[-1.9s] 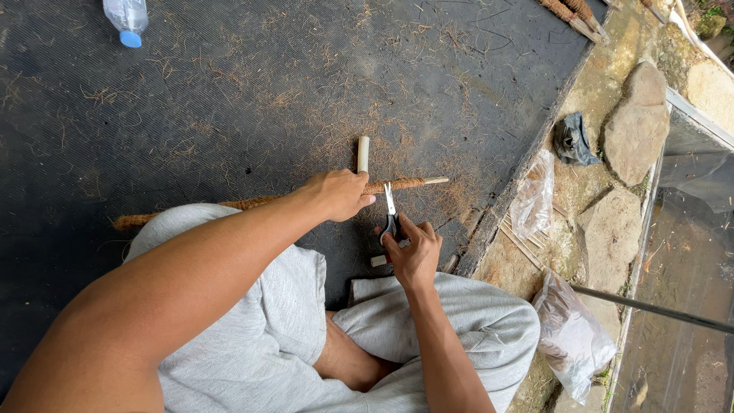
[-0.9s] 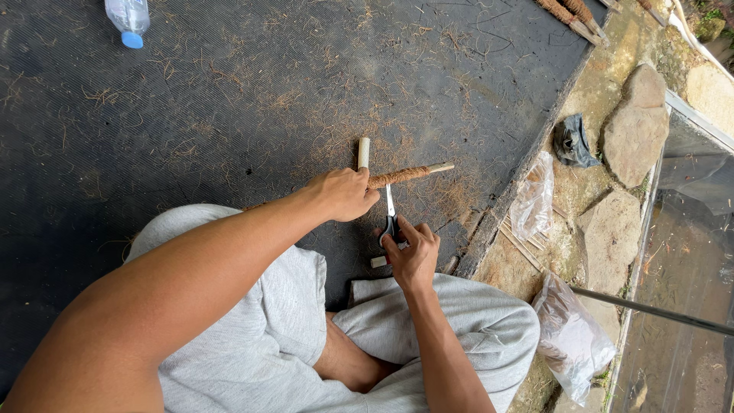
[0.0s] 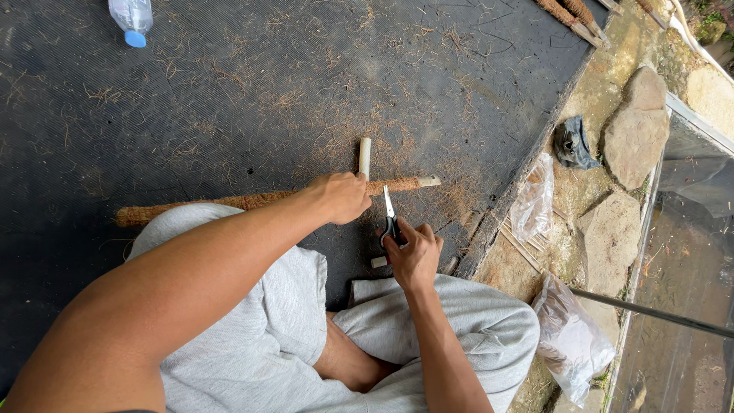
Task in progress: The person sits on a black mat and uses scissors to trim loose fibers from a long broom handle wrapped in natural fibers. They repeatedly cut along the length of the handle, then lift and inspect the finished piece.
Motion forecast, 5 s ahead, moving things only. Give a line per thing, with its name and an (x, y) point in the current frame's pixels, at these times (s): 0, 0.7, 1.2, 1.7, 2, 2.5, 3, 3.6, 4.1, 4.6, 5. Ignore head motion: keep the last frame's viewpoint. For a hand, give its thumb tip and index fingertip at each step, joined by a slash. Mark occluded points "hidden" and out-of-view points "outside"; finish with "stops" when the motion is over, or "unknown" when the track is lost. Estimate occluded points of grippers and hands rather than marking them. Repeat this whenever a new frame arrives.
long pole wrapped in brown fiber: (280, 200) (274, 197) (282, 197) (282, 186) (281, 179) (285, 181) (283, 174) (282, 187) (281, 187) (280, 184) (283, 189)
left hand: (368, 195)/(357, 179) (361, 206)/(358, 186) (360, 201)/(340, 198) (368, 191)/(350, 184) (359, 189)/(354, 170) (360, 191)/(356, 172) (358, 187)/(362, 172) (368, 191)/(359, 177) (365, 192)/(360, 176) (356, 189)/(361, 174) (353, 191)/(359, 182)

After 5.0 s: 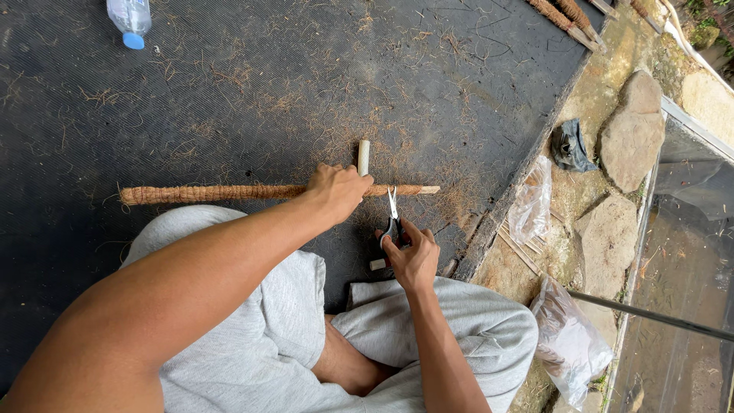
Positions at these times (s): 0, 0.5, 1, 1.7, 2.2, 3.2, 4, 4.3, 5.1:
long pole wrapped in brown fiber: (281, 192) (281, 192) (280, 191) (280, 179) (283, 161) (280, 169) (279, 183) stops
left hand: (351, 193)/(357, 184) (350, 195)/(357, 186) (350, 193)/(355, 183) (352, 202)/(355, 188) (357, 192)/(351, 167) (349, 194)/(352, 173) (367, 199)/(353, 181) (359, 197)/(355, 172) (368, 200)/(355, 170)

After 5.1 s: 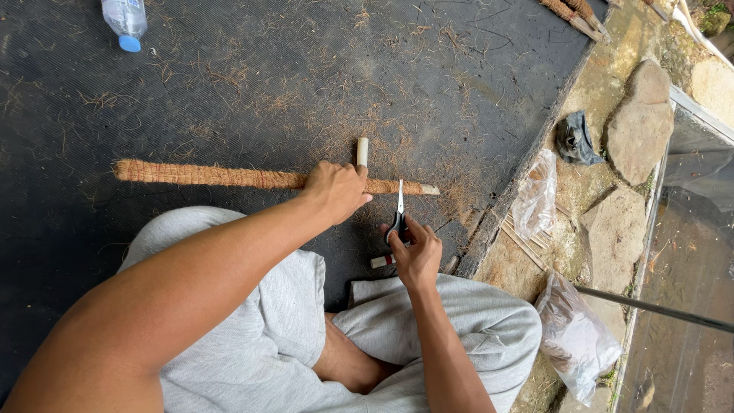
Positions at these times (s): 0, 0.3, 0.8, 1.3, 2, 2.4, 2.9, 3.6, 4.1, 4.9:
long pole wrapped in brown fiber: (279, 179) (280, 181) (282, 180) (281, 175) (282, 166) (281, 168) (282, 188) (293, 173) (303, 189) (303, 190)
left hand: (368, 198)/(354, 167) (364, 197)/(352, 178) (357, 200)/(356, 180) (348, 188)/(357, 179) (350, 183)/(358, 177) (341, 186)/(348, 174) (320, 202)/(319, 196) (340, 190)/(336, 187) (366, 203)/(348, 185) (363, 196)/(353, 184)
right hand: (389, 233)/(407, 214) (382, 235)/(407, 216) (392, 230)/(413, 213) (390, 232)/(417, 220) (396, 232)/(416, 223) (396, 234)/(413, 224) (392, 233)/(409, 226) (386, 238)/(397, 216) (377, 239)/(400, 216) (370, 228)/(394, 208)

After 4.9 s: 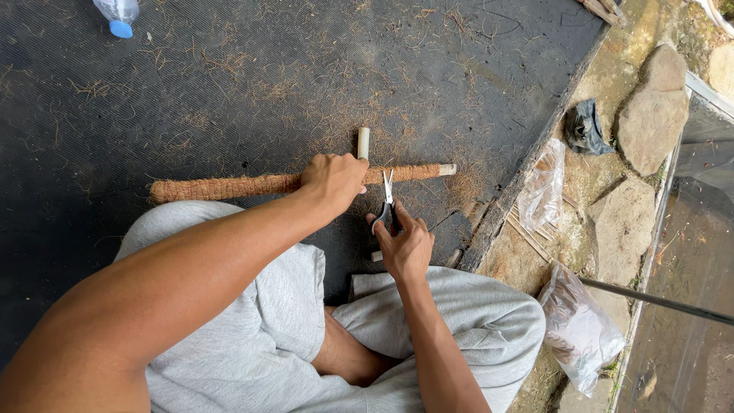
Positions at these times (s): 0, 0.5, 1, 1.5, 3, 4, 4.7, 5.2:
long pole wrapped in brown fiber: (303, 181) (304, 181) (311, 179) (314, 183) (319, 174) (316, 181) (304, 188) (305, 187)
black-handled scissors: (389, 204) (392, 198) (398, 210) (394, 209) (404, 200) (403, 212) (387, 221) (390, 220)
left hand: (364, 188)/(353, 176) (360, 188)/(351, 170) (365, 188)/(350, 177) (356, 190)/(348, 173) (359, 180)/(353, 173) (375, 183)/(358, 193) (364, 173)/(331, 200) (367, 173)/(336, 203)
right hand: (371, 221)/(396, 200) (380, 218)/(401, 196) (386, 228)/(405, 205) (381, 229)/(402, 203) (393, 216)/(408, 215) (389, 234)/(412, 208) (372, 241)/(397, 217) (380, 242)/(399, 218)

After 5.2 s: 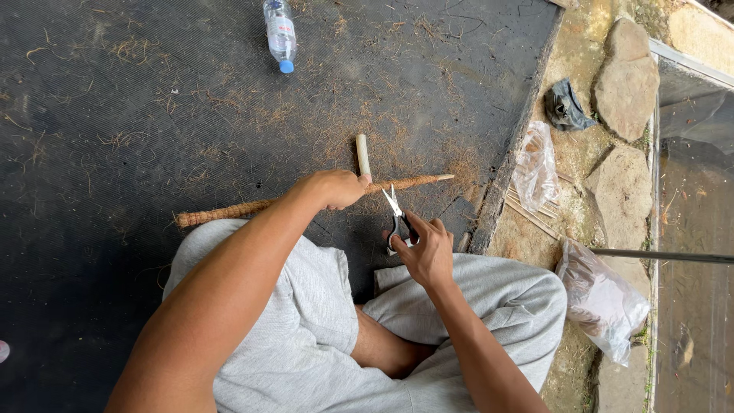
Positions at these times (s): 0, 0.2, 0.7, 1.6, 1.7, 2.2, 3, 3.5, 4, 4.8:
long pole wrapped in brown fiber: (315, 197) (315, 198) (314, 197) (315, 197) (314, 197) (316, 197) (316, 198) (316, 197) (317, 195) (317, 178)
black-handled scissors: (398, 216) (400, 215) (402, 212) (402, 212) (403, 212) (402, 212) (400, 211) (402, 212) (400, 213) (408, 202)
left hand: (369, 175)/(346, 208) (369, 176)/(345, 208) (365, 175)/(341, 205) (372, 179)/(346, 200) (372, 179)/(346, 202) (377, 184)/(351, 200) (371, 198)/(349, 200) (372, 199)/(348, 199) (369, 200)/(350, 192) (349, 183)/(356, 174)
right hand: (392, 237)/(406, 212) (393, 237)/(407, 213) (397, 235)/(410, 208) (397, 230)/(407, 220) (397, 231)/(409, 215) (395, 234)/(411, 211) (394, 233)/(408, 211) (396, 232)/(408, 217) (390, 232)/(408, 212) (402, 224)/(414, 206)

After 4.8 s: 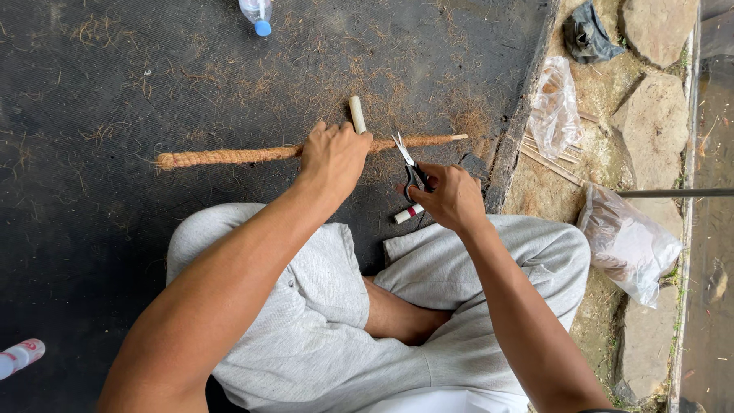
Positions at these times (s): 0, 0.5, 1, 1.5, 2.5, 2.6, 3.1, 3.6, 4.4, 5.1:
black-handled scissors: (412, 166) (415, 179) (410, 176) (413, 179) (431, 166) (421, 175) (408, 173) (414, 179) (409, 175) (407, 176)
left hand: (346, 152)/(353, 141) (347, 161)/(352, 147) (350, 160)/(356, 147) (344, 165)/(345, 151) (349, 163)/(362, 136) (363, 165)/(373, 128) (365, 166)/(396, 127) (378, 165)/(364, 135) (372, 166)/(367, 138) (373, 167)/(366, 141)
right hand: (406, 191)/(419, 169) (410, 201)/(428, 174) (401, 200)/(418, 180) (406, 203)/(423, 178) (418, 183)/(426, 174) (413, 194)/(425, 184) (399, 194)/(414, 189) (408, 204)/(422, 186) (401, 196)/(415, 199) (400, 199)/(415, 193)

